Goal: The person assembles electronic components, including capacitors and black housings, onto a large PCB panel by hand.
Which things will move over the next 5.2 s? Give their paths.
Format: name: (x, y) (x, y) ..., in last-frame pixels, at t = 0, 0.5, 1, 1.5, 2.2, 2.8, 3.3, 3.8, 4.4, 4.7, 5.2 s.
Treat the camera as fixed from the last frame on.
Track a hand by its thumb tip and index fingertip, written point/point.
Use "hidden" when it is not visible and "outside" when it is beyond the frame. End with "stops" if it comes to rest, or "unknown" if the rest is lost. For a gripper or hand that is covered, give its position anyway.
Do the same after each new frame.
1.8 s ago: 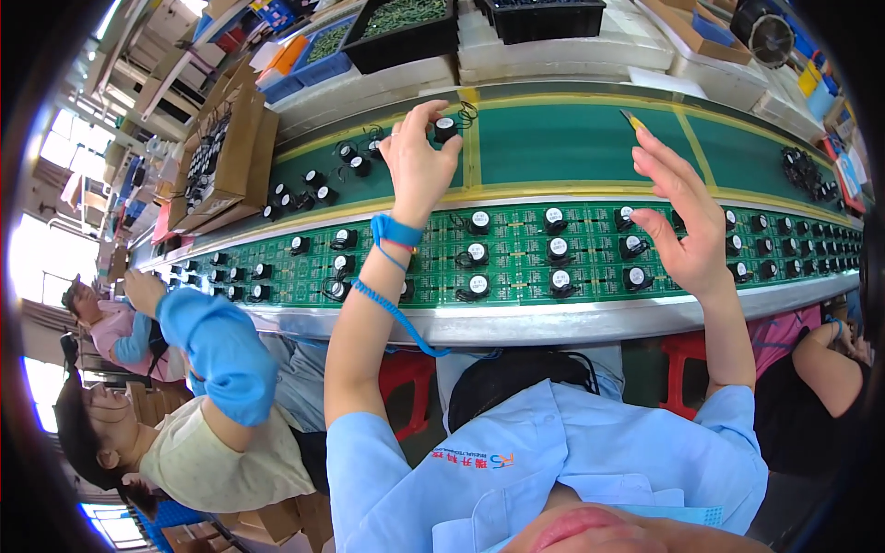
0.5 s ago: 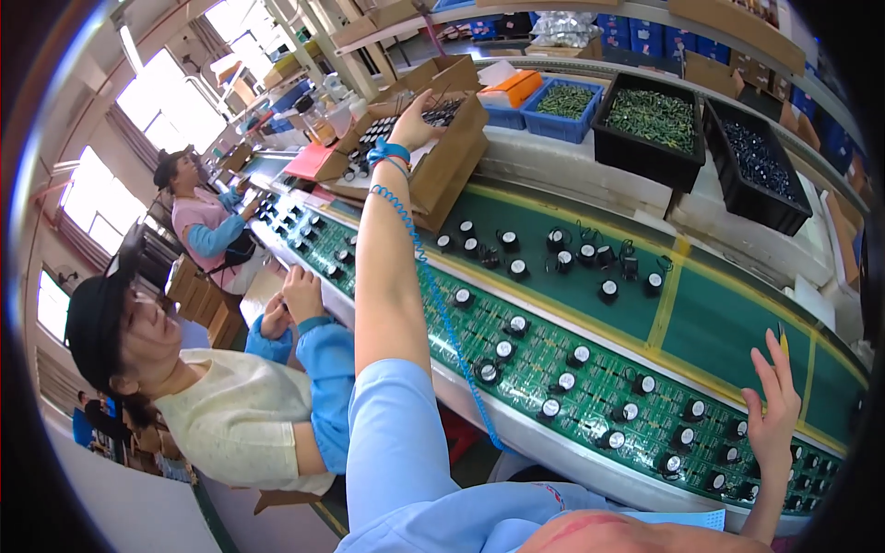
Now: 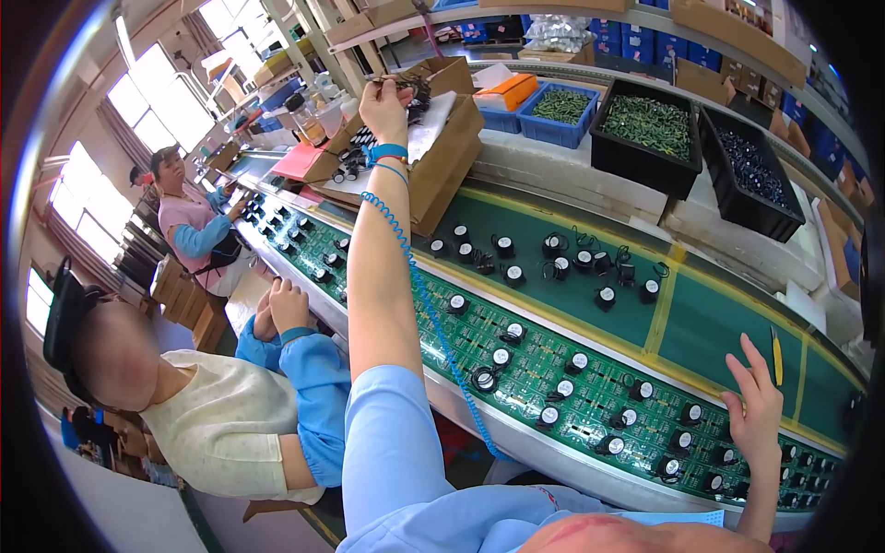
bunch of black wired components: (409, 94) (422, 111) (420, 110) (384, 97) (424, 107) (496, 99) (599, 100) (706, 320) (715, 300) (727, 287) (727, 287)
black round wired component with white label: hidden hidden hidden hidden hidden hidden hidden hidden (758, 354) (740, 318) (719, 409)
left hand: (389, 78)/(396, 78) (401, 89)/(391, 72) (430, 113)/(420, 112) (363, 89)/(369, 94) (398, 80)/(395, 72) (451, 34)/(445, 31) (658, 51)/(665, 42) (798, 322)/(794, 315) (811, 285)/(812, 216) (759, 389)/(789, 292) (609, 498)/(652, 472)
right hand: (733, 394)/(733, 360) (734, 397)/(735, 364) (733, 411)/(738, 376) (732, 413)/(739, 375) (729, 412)/(735, 372) (718, 421)/(733, 389) (739, 424)/(755, 393) (788, 384)/(799, 356) (756, 357)/(767, 348) (756, 337)/(759, 316) (822, 343)/(826, 337)

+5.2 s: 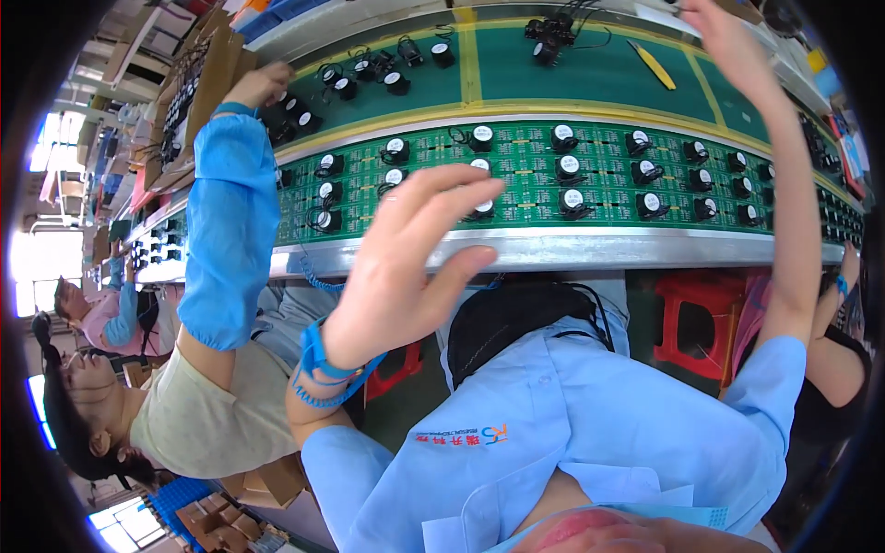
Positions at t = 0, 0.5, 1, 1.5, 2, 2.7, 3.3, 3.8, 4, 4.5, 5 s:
black round wired component with white label: (603, 120) (594, 295) (610, 268) (598, 51) (626, 39) stops
black round wired component with white label: (545, 53) (545, 53) (545, 53) (545, 53) (536, 39) (524, 20) (433, 45) hidden hidden hidden (497, 286)
green PCB panel: hidden (330, 190) (330, 190) (338, 197) (389, 190) (424, 179) (442, 174) (471, 161) (472, 170) (471, 167) (463, 171)
left hand: (477, 252)/(496, 190) (484, 122)/(482, 121) (414, 111)/(414, 105) (290, 204)/(290, 202) (306, 220)/(300, 210) (334, 208)/(331, 193) (345, 208)/(340, 186) (347, 210)/(349, 182) (372, 235)/(390, 214) (457, 270)/(460, 231) (480, 283)/(522, 265)
right hand: (692, 22)/(697, 20) (639, 310)/(648, 300) (652, 283)/(654, 274) (637, 62)/(642, 63) (548, 80)/(560, 69) (541, 41)/(516, 23) (447, 36)/(443, 34) (375, 193)/(392, 181) (395, 245)/(407, 234) (521, 276)/(525, 260) (630, 236)/(634, 225)

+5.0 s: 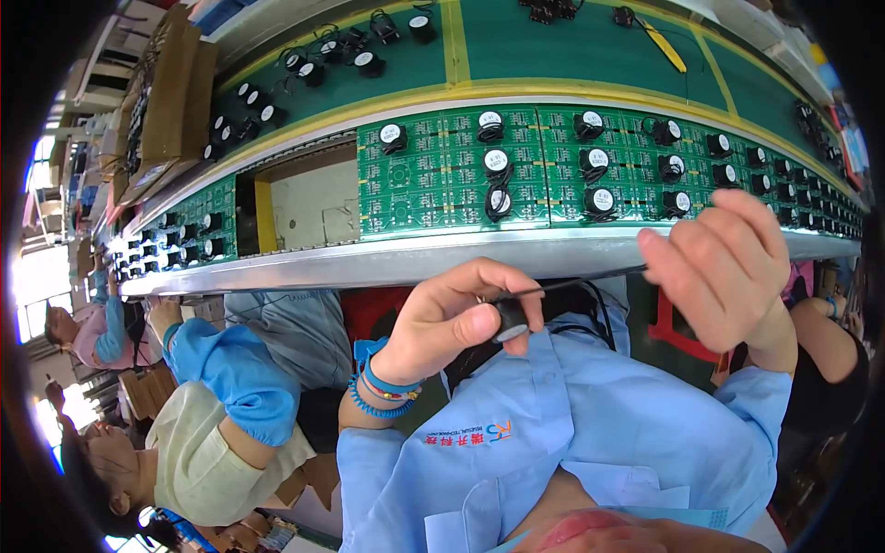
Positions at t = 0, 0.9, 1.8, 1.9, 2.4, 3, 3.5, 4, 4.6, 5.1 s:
black round wired component with white label: (507, 318) (574, 297) (468, 210) (479, 208) (553, 224) (613, 216) (659, 194) (673, 192) (651, 168) (610, 136)
left hand: (488, 318)/(533, 284) (568, 320)/(574, 264) (475, 232)/(463, 175) (483, 230)/(472, 176) (551, 248)/(551, 172) (599, 235)/(615, 145) (643, 217)/(670, 110) (689, 210)/(659, 118) (638, 170)/(643, 136) (596, 146)/(593, 122)
right hand: (659, 258)/(667, 247) (699, 193)/(704, 167) (687, 220)/(680, 215) (701, 234)/(688, 234) (703, 150)/(714, 148) (691, 172)/(698, 176) (693, 199)/(693, 190) (710, 184)/(711, 176) (661, 197)/(670, 182) (694, 191)/(711, 154)

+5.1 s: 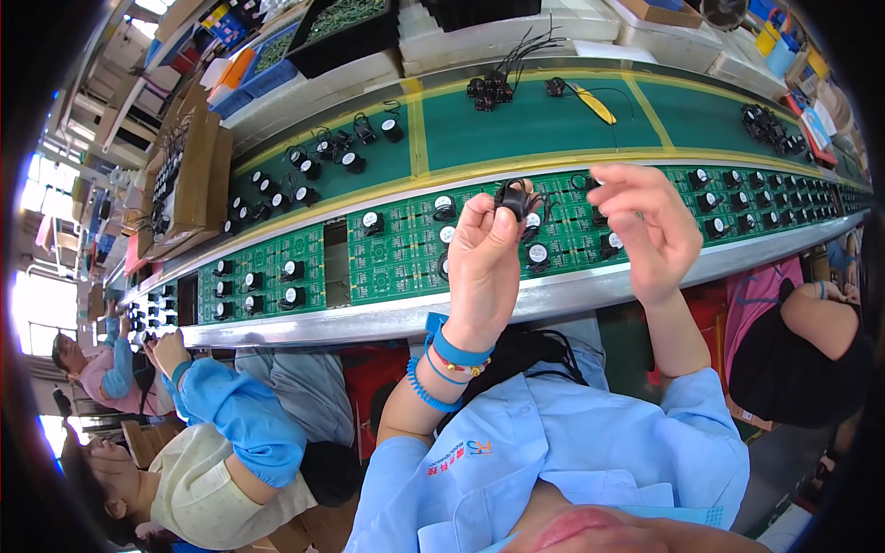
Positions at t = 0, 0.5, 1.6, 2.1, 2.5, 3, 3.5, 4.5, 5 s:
black round wired component with white label: (391, 129) (391, 129) hidden hidden hidden hidden (346, 142) (436, 287) (438, 287)
black round wired component with white label: (514, 202) (521, 242) (441, 244) (414, 251) stops
green PCB panel: (419, 242) (419, 242) (433, 248) (404, 255) (400, 255) (396, 255) (390, 256) stops
left hand: (501, 213)/(500, 194) (503, 285)/(493, 276) (452, 329)/(433, 294) (417, 339)/(410, 310) unknown
right hand: (585, 226)/(591, 191) (510, 270)/(494, 215) (440, 245)/(407, 238) (409, 247)/(377, 244) (406, 251)/(372, 244) (363, 206)/(330, 205) (323, 166)/(321, 155) (406, 294)/(377, 276) (406, 295)/(375, 276)

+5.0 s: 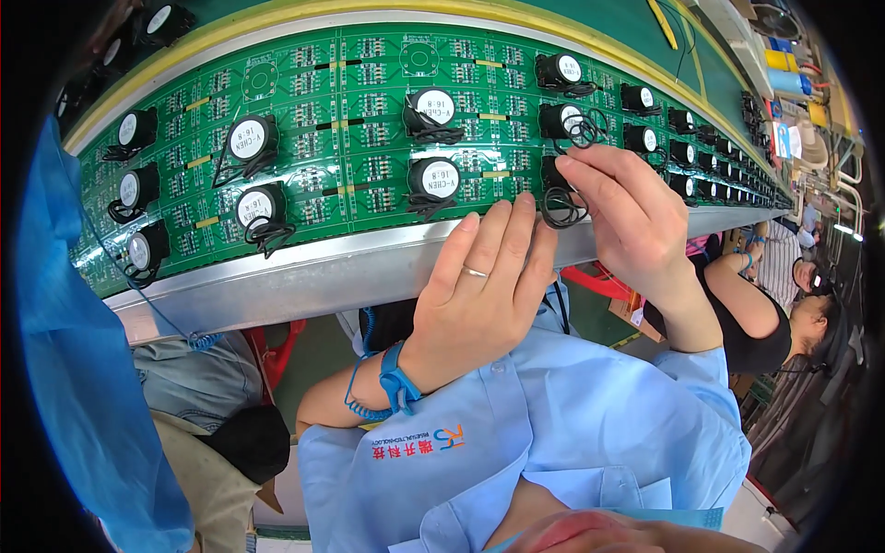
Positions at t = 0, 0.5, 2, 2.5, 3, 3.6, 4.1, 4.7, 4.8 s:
black round wired component with white label: (556, 174) (559, 186) (575, 137) hidden hidden hidden hidden hidden hidden
black round wired component with white label: (141, 42) (141, 42) (141, 42) (141, 42) (141, 42) (141, 42) (168, 11) (303, 73) (306, 63)
green PCB panel: (567, 131) (578, 134) (580, 117) hidden hidden hidden hidden hidden hidden
green PCB panel: (343, 131) (350, 143) (443, 85) (502, 96) stops
green PCB panel: hidden hidden (93, 171) (93, 171) (120, 162) (281, 104) (309, 100) (346, 101) (344, 101)
left hand: (555, 268)/(533, 226) (262, 248)/(227, 226) (359, 174)/(365, 105) (341, 157)/(354, 108) (98, 180)/(85, 187) (225, 191)/(203, 141) (265, 208)/(249, 165) (308, 220)/(287, 166) (317, 224)/(294, 166)
right hand: (588, 194)/(570, 161) (576, 198)/(564, 164) (569, 161)/(561, 139) (643, 178)/(642, 157) (596, 72)/(588, 55) (253, 6)/(243, 0) (184, 26)/(198, 1) (343, 93)/(317, 67) (357, 83)/(327, 56)

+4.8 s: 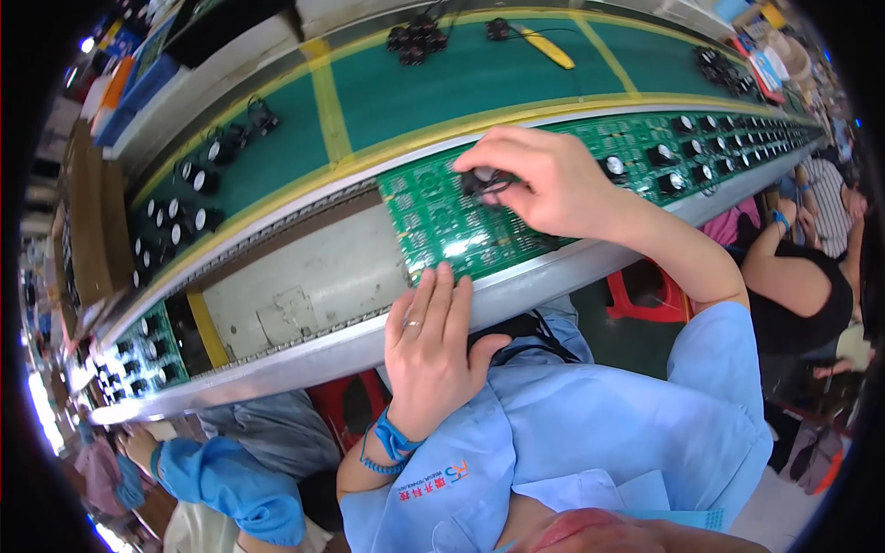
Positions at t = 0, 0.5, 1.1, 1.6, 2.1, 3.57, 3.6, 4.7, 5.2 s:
black round wired component with white label: (483, 181) (528, 111) (599, 132) (597, 133) (600, 129) (663, 120) stops
left hand: (501, 330)/(462, 281) (503, 322)/(474, 279) (505, 316)/(484, 286) (501, 315)/(481, 288) (507, 315)/(490, 281) (510, 305)/(492, 281) stops
right hand: (501, 189)/(468, 168) (580, 121)/(538, 100) (623, 140)/(600, 125) (623, 133)/(596, 127) (634, 116)/(597, 107) (677, 131)/(655, 114) (677, 130)/(654, 115) (667, 122)/(664, 121) (672, 129)/(660, 122)

